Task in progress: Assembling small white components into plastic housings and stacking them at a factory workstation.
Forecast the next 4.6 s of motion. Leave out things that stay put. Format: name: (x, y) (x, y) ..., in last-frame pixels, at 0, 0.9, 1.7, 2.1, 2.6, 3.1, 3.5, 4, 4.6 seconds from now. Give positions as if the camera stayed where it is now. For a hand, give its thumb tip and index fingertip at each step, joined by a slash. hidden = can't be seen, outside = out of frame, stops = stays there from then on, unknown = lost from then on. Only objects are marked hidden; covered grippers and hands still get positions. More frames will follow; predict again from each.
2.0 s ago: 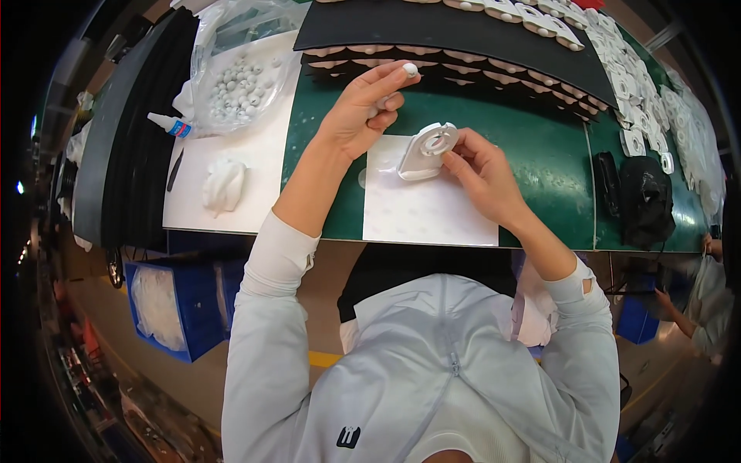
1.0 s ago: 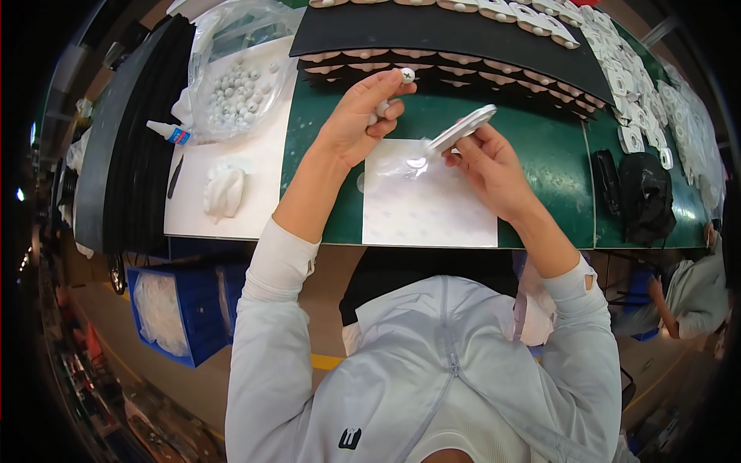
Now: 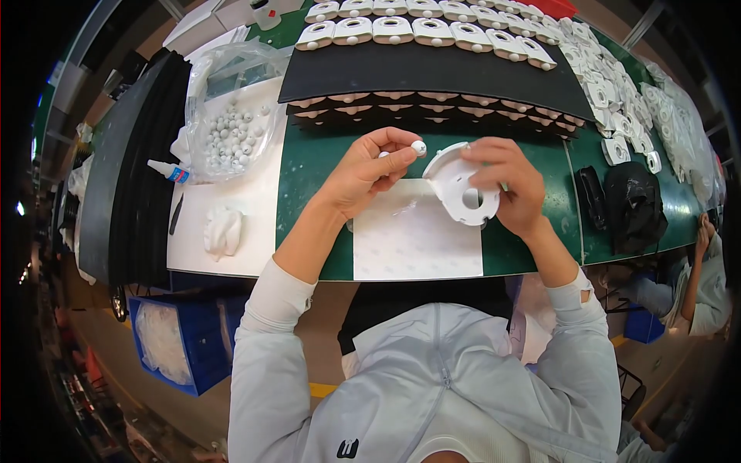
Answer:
white plastic housing: (462, 185) (456, 161) (572, 52) (573, 62) hidden hidden hidden hidden hidden
small white ball knob: (418, 148) (422, 183) hidden hidden hidden hidden hidden hidden hidden
handful of small white ball knobs: (383, 156) (386, 165) (342, 145) (347, 152) (342, 164) (292, 180) (274, 216) (257, 254) hidden
left hand: (414, 151)/(420, 142) (428, 193)/(411, 168) (336, 98)/(347, 115) (343, 105)/(354, 122) (339, 109)/(354, 123) (283, 131)/(304, 131) (208, 226)/(210, 220) (273, 230)/(270, 221) (323, 204)/(326, 192)
right hand: (467, 187)/(472, 181) (461, 172)/(454, 154) (566, 48)/(564, 44) (568, 52)/(568, 50) (564, 164)/(560, 150) (537, 185)/(531, 169) (537, 184)/(532, 170) (536, 185)/(532, 172) (543, 173)/(540, 160)

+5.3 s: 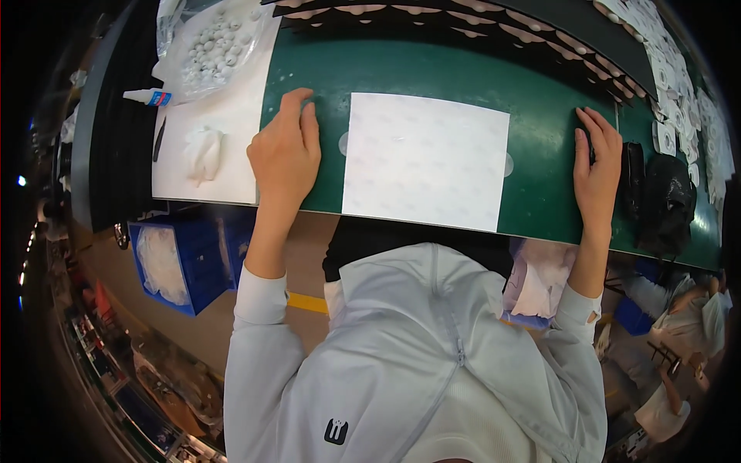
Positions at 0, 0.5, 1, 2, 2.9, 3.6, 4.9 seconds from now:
white plastic housing: hidden hidden hidden (665, 138) (699, 99) (418, 114) (480, 95)
small white ball knob: hidden hidden hidden hidden (318, 98) (317, 76) (378, 70)
right hand: (584, 132)/(583, 113) (584, 131)/(584, 111) (629, 154)/(634, 137) (666, 132)/(673, 135) (690, 117)/(688, 115) (434, 122)/(426, 109) (470, 107)/(464, 95)

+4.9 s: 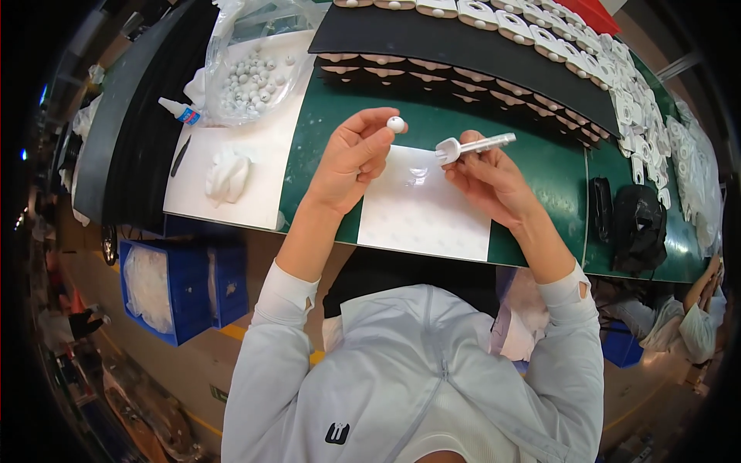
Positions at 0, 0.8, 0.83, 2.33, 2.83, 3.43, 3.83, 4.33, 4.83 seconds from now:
white plastic housing: (475, 147) (474, 139) (475, 133) (364, 21) (348, 31) stops
small white ball knob: (396, 124) (414, 132) (416, 132) (363, 34) (348, 37) stops
crumpled white tissue: (228, 174) (228, 174) (228, 174) (228, 174) (234, 176) (363, 168) (374, 170) (370, 177) (390, 145)
left hand: (386, 131)/(395, 114) (409, 142)/(413, 121) (412, 144)/(415, 123) (276, 186)/(264, 170) (231, 160)/(223, 165) (398, 183)/(402, 166) (405, 199)/(414, 179) (401, 199)/(404, 187) (378, 142)/(376, 120)
right hand: (467, 156)/(462, 147) (468, 153)/(475, 141) (470, 145)/(473, 132) (373, 11)/(377, 13) (439, 85)/(431, 56) (518, 134)/(515, 118) (520, 134)/(517, 119) (523, 134)/(520, 119) (527, 133)/(525, 118)

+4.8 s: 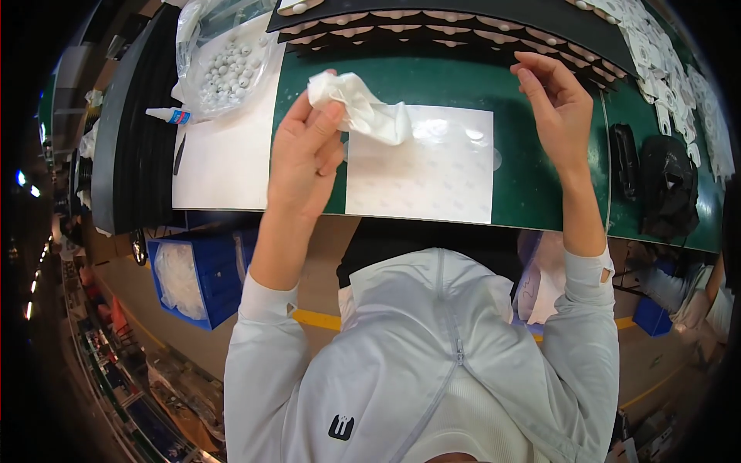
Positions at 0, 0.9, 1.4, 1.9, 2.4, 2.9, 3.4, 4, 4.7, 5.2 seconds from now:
crumpled white tissue: (360, 108) (223, 171) stops
glue bottle with blue label: (177, 116) (177, 116) (178, 117) (272, 71) (491, 95) (485, 134) (487, 132) (495, 118) (477, 95) (261, 94)
white glue bottle cap: (156, 112) (156, 112) (156, 113) (190, 83) (342, 8) (361, 32) (371, 35) (380, 39) (422, 55) (194, 77)
left hand: (341, 107)/(344, 84) (175, 178)/(176, 180) (164, 109)/(146, 120) (204, 80)/(215, 61) (347, 9)/(377, 16) (377, 36)/(377, 31) (389, 43)/(386, 36) (392, 45)/(394, 44) (431, 65)/(438, 65) (230, 79)/(233, 73)
right hand: (525, 74)/(519, 56) (521, 77)/(515, 62) (528, 80)/(519, 62) (488, 66)/(459, 65) (471, 98)/(480, 82) (458, 138)/(474, 121) (460, 135)/(481, 121) (472, 115)/(483, 107) (471, 100)/(471, 87) (533, 101)/(507, 73)

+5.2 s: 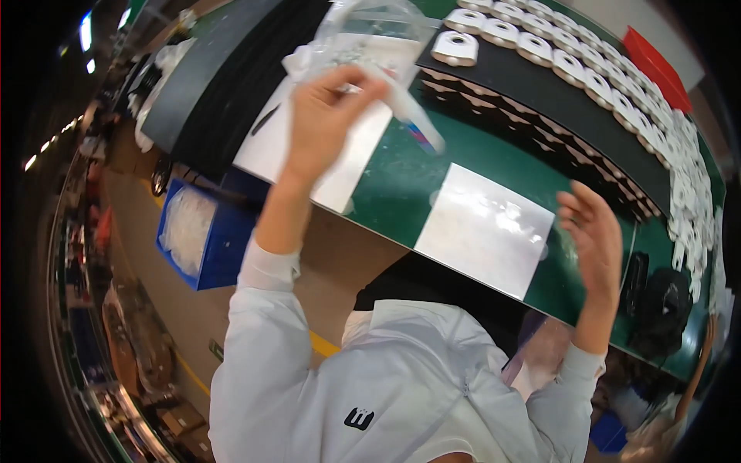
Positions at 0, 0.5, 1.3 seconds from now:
glue bottle with blue label: (417, 125) (269, 88) (309, 83)
white glue bottle cap: (373, 74) (253, 71) (291, 67)
left hand: (378, 90)/(379, 86) (263, 69)/(251, 75) (419, 125)/(437, 100)
right hand: (586, 214)/(574, 186) (643, 253)/(643, 237) (687, 259)/(693, 258)

